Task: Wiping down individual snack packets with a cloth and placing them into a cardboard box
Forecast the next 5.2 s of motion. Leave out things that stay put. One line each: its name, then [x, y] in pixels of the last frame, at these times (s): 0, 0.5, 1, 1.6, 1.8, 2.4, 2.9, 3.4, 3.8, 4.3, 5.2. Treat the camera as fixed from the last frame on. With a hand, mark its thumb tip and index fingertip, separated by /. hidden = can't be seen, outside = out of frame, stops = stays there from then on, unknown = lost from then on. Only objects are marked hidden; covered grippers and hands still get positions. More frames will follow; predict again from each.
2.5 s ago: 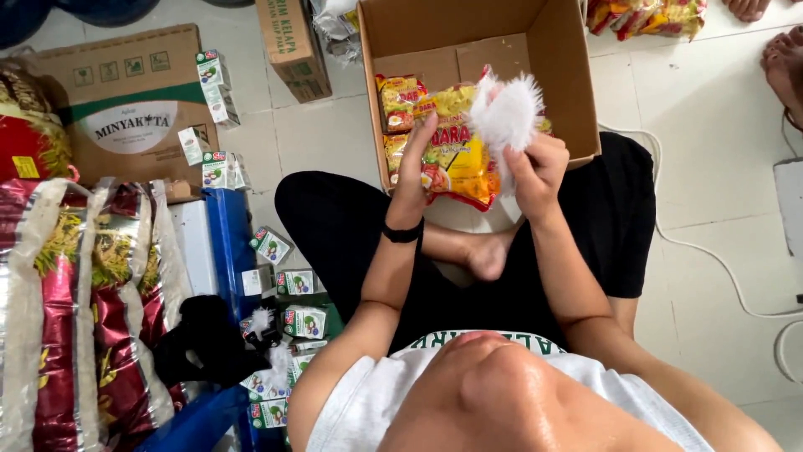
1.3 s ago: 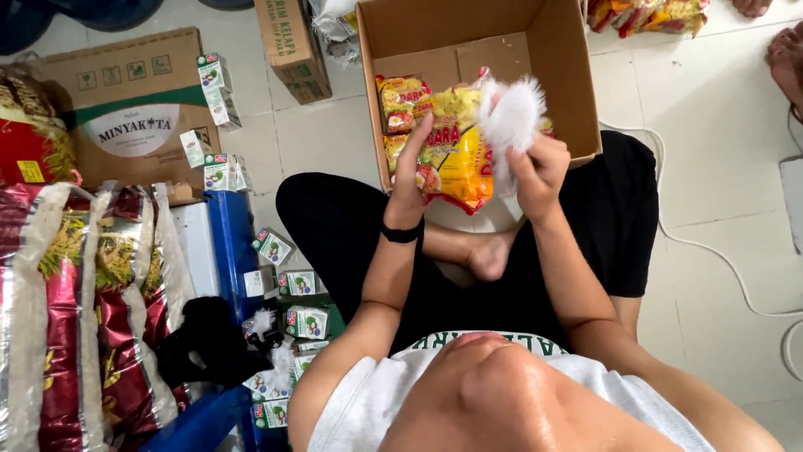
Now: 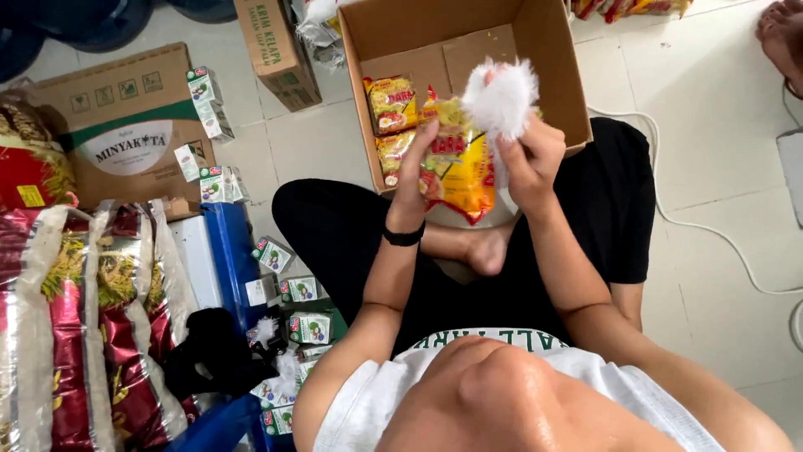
white fluffy cloth: [502, 100] [496, 109] [486, 114] [502, 88] [467, 94] [465, 76] [467, 66] [472, 81] [475, 85] [478, 76] [472, 77]
yellow Dara noodle packet: [457, 157] [464, 158] [449, 151] [458, 146] [446, 144] [446, 127] [450, 121] [451, 121] [452, 123] [458, 128] [457, 129]
left hand: [434, 121]/[450, 108] [448, 121]/[450, 109] [447, 103]/[443, 97] [455, 90]/[431, 98] [418, 94]/[428, 98] [423, 92]/[420, 99] [426, 95]/[404, 106] [422, 97]/[407, 106] [425, 99]/[415, 99] [432, 98]/[426, 92] [429, 96]/[422, 89]
right hand: [504, 136]/[504, 155] [504, 140]/[503, 157] [495, 147]/[495, 164] [506, 126]/[510, 150] [479, 122]/[480, 147] [468, 94]/[469, 117] [476, 82]/[472, 107] [483, 90]/[483, 115] stops

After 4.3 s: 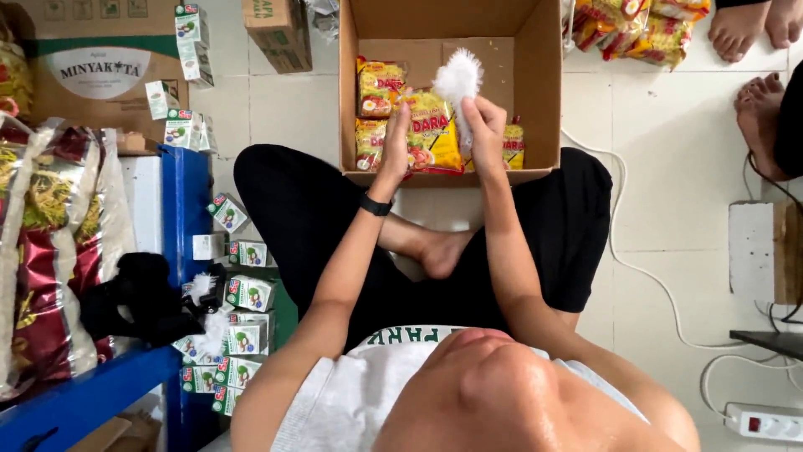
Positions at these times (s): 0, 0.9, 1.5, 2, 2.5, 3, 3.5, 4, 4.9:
white fluffy cloth: [459, 84] [453, 84] [455, 95] [464, 62] [411, 162] [438, 175] [441, 170] [432, 177] [448, 161]
yellow Dara noodle packet: [430, 132] [428, 132] [423, 125] [402, 101] [354, 163] [367, 162] [376, 166] [360, 162] [391, 159]
left hand: [406, 96]/[407, 88] [403, 93]/[403, 85] [397, 99]/[393, 98] [352, 78]/[371, 55] [307, 151]/[312, 112] [321, 155]/[317, 106] [329, 155]/[327, 107] [314, 151]/[314, 107] [351, 142]/[350, 101]
right hand: [462, 98]/[457, 127] [461, 102]/[456, 130] [458, 112]/[457, 132] [465, 98]/[488, 135] [421, 189]/[448, 215] [447, 197]/[475, 228] [449, 196]/[476, 229] [444, 202]/[465, 227] [454, 187]/[470, 213]

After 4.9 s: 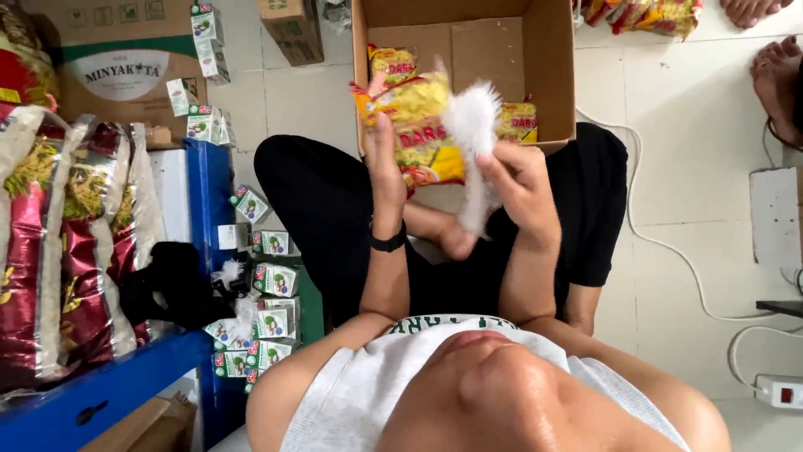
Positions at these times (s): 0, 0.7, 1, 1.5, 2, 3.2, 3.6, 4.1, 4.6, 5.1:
white fluffy cloth: [473, 129] [491, 111] [513, 93] [503, 94] [489, 96] [491, 93] [491, 96] [483, 95] [472, 112] [521, 118]
yellow Dara noodle packet: [418, 131] [440, 136] [460, 152] [456, 153] [437, 132] [445, 153] [451, 155] [440, 144] [413, 126] [438, 138]
left hand: [380, 116]/[375, 79] [412, 114]/[404, 74] [433, 118]/[435, 82] [430, 122]/[429, 81] [411, 110]/[396, 71] [420, 121]/[420, 84] [431, 122]/[424, 84] [420, 121]/[407, 83] [379, 108]/[368, 78] [413, 113]/[386, 84]
right hand: [481, 154]/[496, 180] [495, 132]/[507, 167] [514, 117]/[509, 152] [502, 121]/[499, 153] [486, 126]/[482, 156] [498, 119]/[491, 150] [499, 120]/[495, 154] [492, 122]/[484, 151] [488, 122]/[497, 154] [532, 146]/[522, 143]

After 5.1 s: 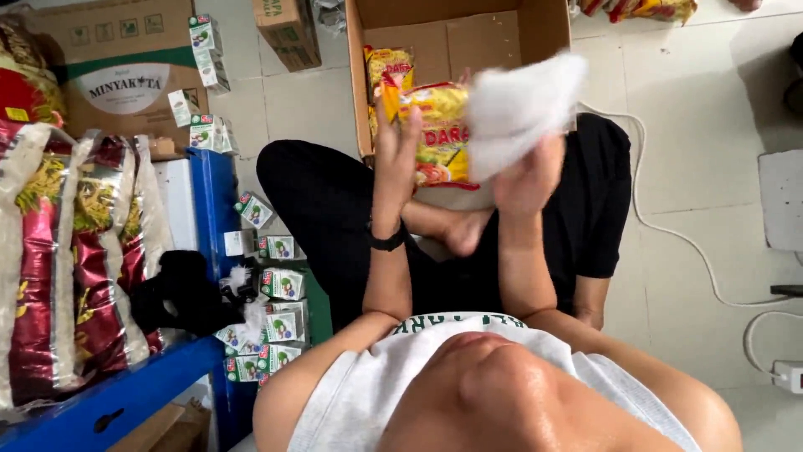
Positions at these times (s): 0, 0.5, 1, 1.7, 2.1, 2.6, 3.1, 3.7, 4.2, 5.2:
white fluffy cloth: [521, 110] [440, 91] [446, 89] [461, 85] [453, 88] [448, 95] [447, 97] [477, 80] [415, 104] [453, 105]
yellow Dara noodle packet: [438, 136] [400, 110] [429, 135] [429, 136] [424, 134] [420, 129] [413, 123] [423, 116] [398, 99] [427, 164]
left hand: [412, 112]/[383, 84] [405, 106]/[386, 80] [416, 109]/[380, 83] [415, 112]/[382, 84] [417, 106]/[393, 73] [407, 104]/[395, 79] [395, 102]/[379, 80] [373, 103]/[386, 74] [368, 94]/[397, 65] [404, 109]/[438, 91]
right hand: [533, 139]/[523, 136] [431, 142]/[432, 118] [467, 118]/[476, 76] [463, 119]/[472, 84] [455, 121]/[469, 84] [450, 124]/[462, 90] [448, 128]/[448, 96] [475, 108]/[479, 126] [422, 141]/[395, 125] [471, 136]/[453, 96]

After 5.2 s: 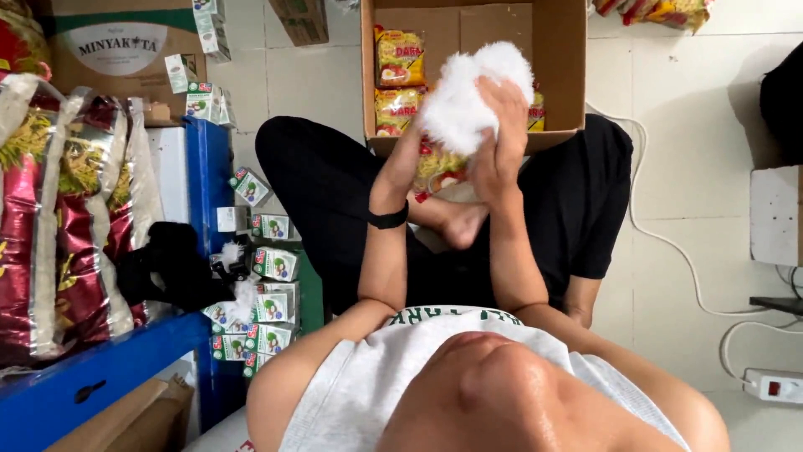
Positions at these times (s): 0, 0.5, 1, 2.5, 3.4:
left hand: [420, 95]/[454, 80] [439, 111]/[448, 83] [444, 113]/[446, 90] [439, 114]/[444, 90] [433, 115]/[440, 94]
right hand: [489, 127]/[473, 86] [500, 125]/[482, 86] [507, 130]/[488, 93] [510, 138]/[482, 95] [511, 127]/[493, 84]

